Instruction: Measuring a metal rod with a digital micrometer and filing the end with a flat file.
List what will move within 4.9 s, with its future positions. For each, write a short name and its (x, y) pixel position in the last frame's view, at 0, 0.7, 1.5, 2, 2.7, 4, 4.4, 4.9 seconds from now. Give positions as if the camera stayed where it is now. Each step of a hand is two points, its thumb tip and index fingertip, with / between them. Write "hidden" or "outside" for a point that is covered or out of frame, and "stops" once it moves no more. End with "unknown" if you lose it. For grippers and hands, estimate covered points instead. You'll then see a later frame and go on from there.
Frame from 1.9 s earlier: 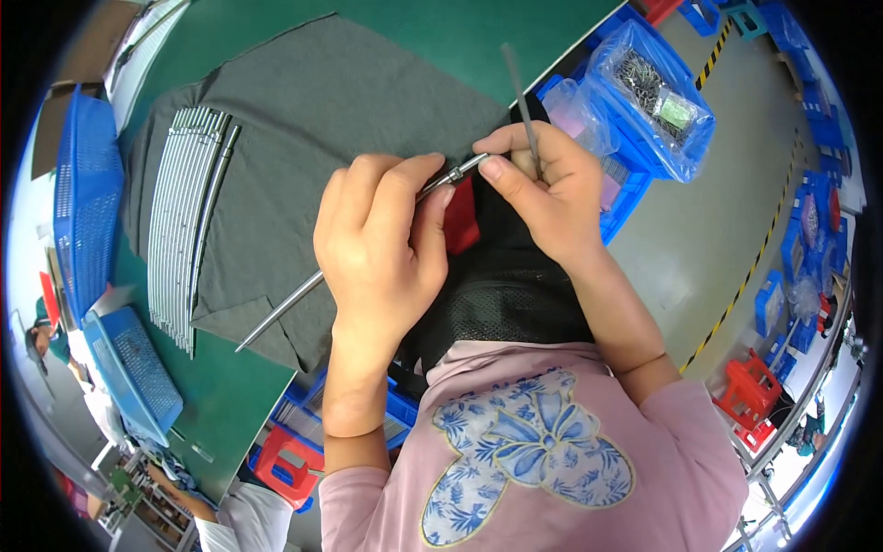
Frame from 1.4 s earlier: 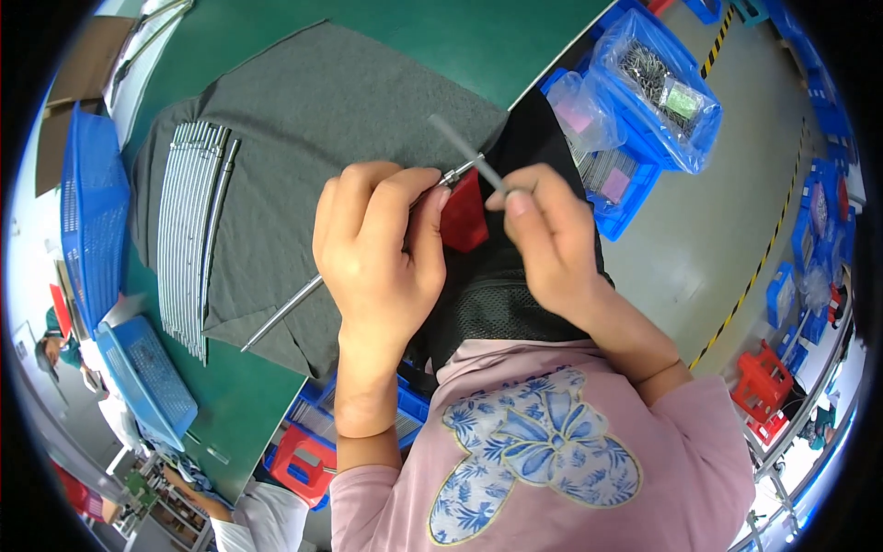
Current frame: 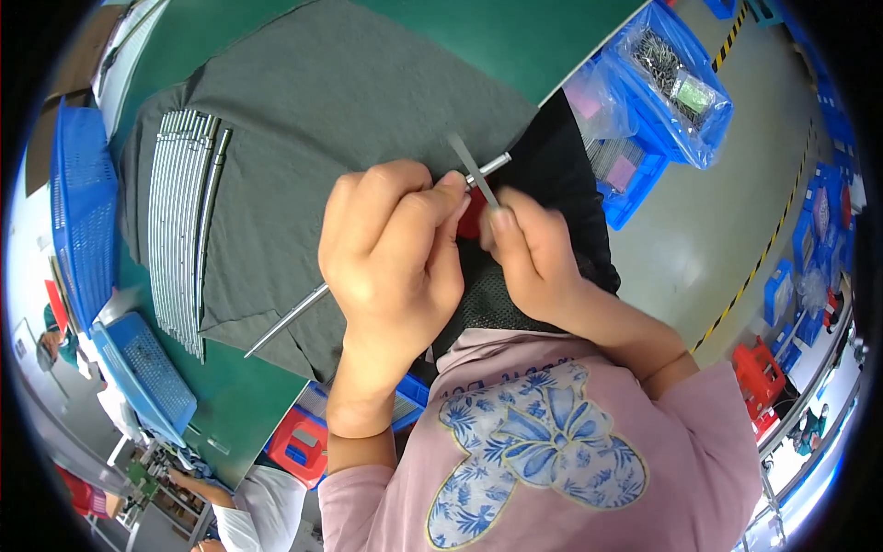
long silver metal rod: (375, 251) (382, 254) (386, 246) (388, 247) (395, 251) (375, 270) (360, 264) (242, 372)
flat gray metal file: (476, 174) (464, 166) (483, 184) (484, 190) (438, 138) (588, 106) (550, 78) (613, 108)
left hand: (452, 197)/(451, 193) (450, 195)/(450, 193) (447, 195)/(446, 194) (450, 189)/(446, 195) (448, 193)/(446, 198) (441, 189)/(439, 186) (443, 186)/(438, 174) (447, 201)/(434, 176)
right hand: (483, 214)/(480, 230) (485, 206)/(478, 221) (489, 211)/(488, 231) (491, 221)/(488, 240) (473, 201)/(471, 216) (487, 131)/(519, 137) (510, 144)/(514, 152) (569, 146)/(561, 163)

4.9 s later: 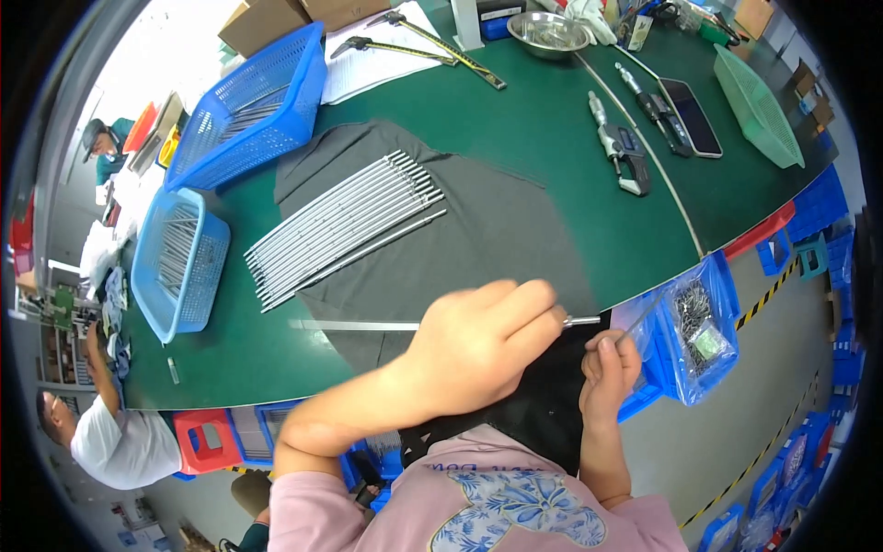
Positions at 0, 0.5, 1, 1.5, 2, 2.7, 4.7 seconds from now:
long silver metal rod: (435, 326) (452, 141) (477, 131) stops
long silver metal rod: (352, 257) (352, 257) (349, 259) (390, 296) (459, 335) (467, 334) (474, 337)
flat gray metal file: (636, 323) (618, 333) (615, 334) (579, 313) (570, 311) (540, 332) (539, 346)
left hand: (541, 326)/(549, 310) (532, 171)/(530, 160) (403, 233)/(398, 228) (422, 279)/(431, 271) (513, 330)/(521, 320) (525, 329)/(531, 324) (525, 331)/(525, 332)
right hand: (601, 337)/(591, 346) (605, 351)/(598, 361) (582, 355)/(577, 359) (582, 346)/(563, 362) (570, 348)/(554, 356) (537, 363)/(531, 371) (532, 368)/(525, 381)

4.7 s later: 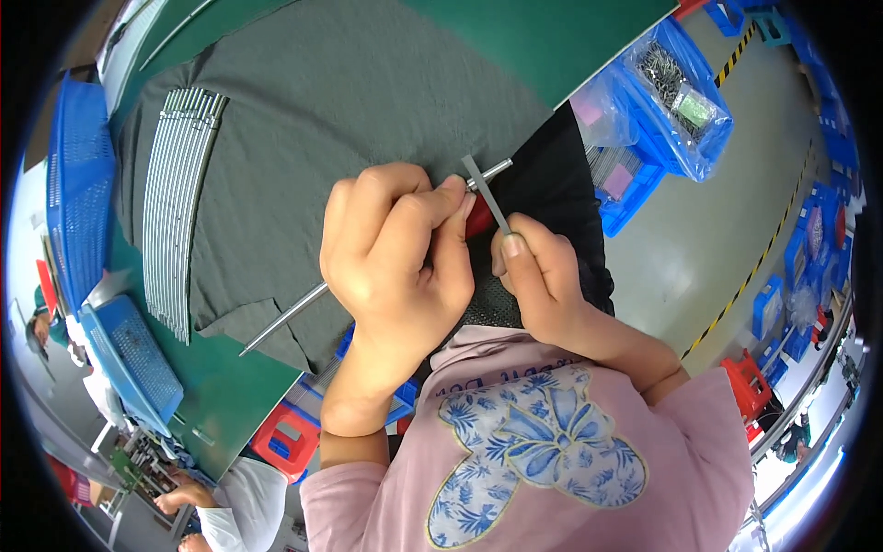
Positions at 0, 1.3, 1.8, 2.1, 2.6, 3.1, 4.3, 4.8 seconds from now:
flat gray metal file: (488, 197) (534, 94) (484, 148) (449, 162) (476, 192) (469, 167) (486, 207) (533, 195)
right hand: (493, 236)/(493, 254) (488, 158)/(506, 147) (516, 205)/(504, 230) (484, 217)/(475, 224) (486, 236)/(484, 257) (484, 226)/(475, 249) (509, 232)/(491, 280) (559, 244)/(542, 275)

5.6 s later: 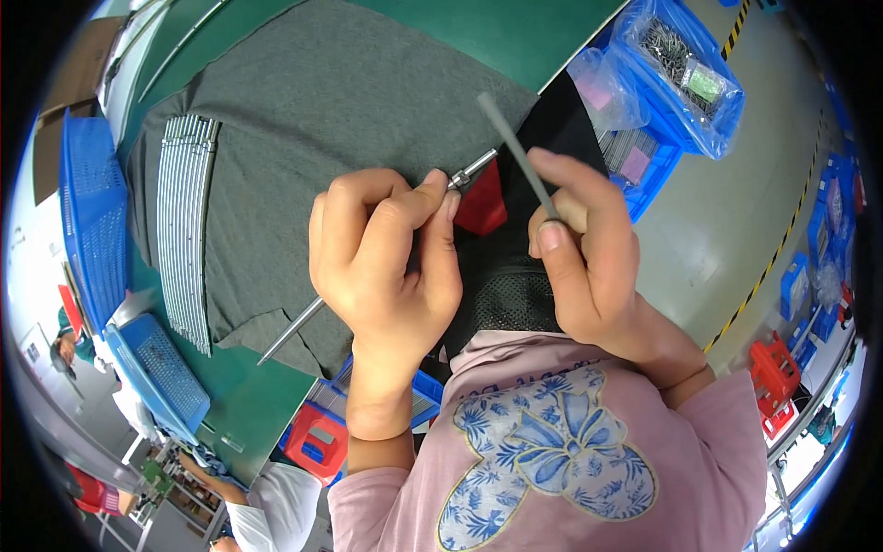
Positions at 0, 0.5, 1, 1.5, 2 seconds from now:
flat gray metal file: (519, 155) (505, 174) (491, 189) (492, 205) (493, 205)
right hand: (548, 225)/(533, 161) (543, 236)/(523, 181) (540, 246)/(508, 195) (553, 263)/(512, 215) (549, 281)/(503, 215)

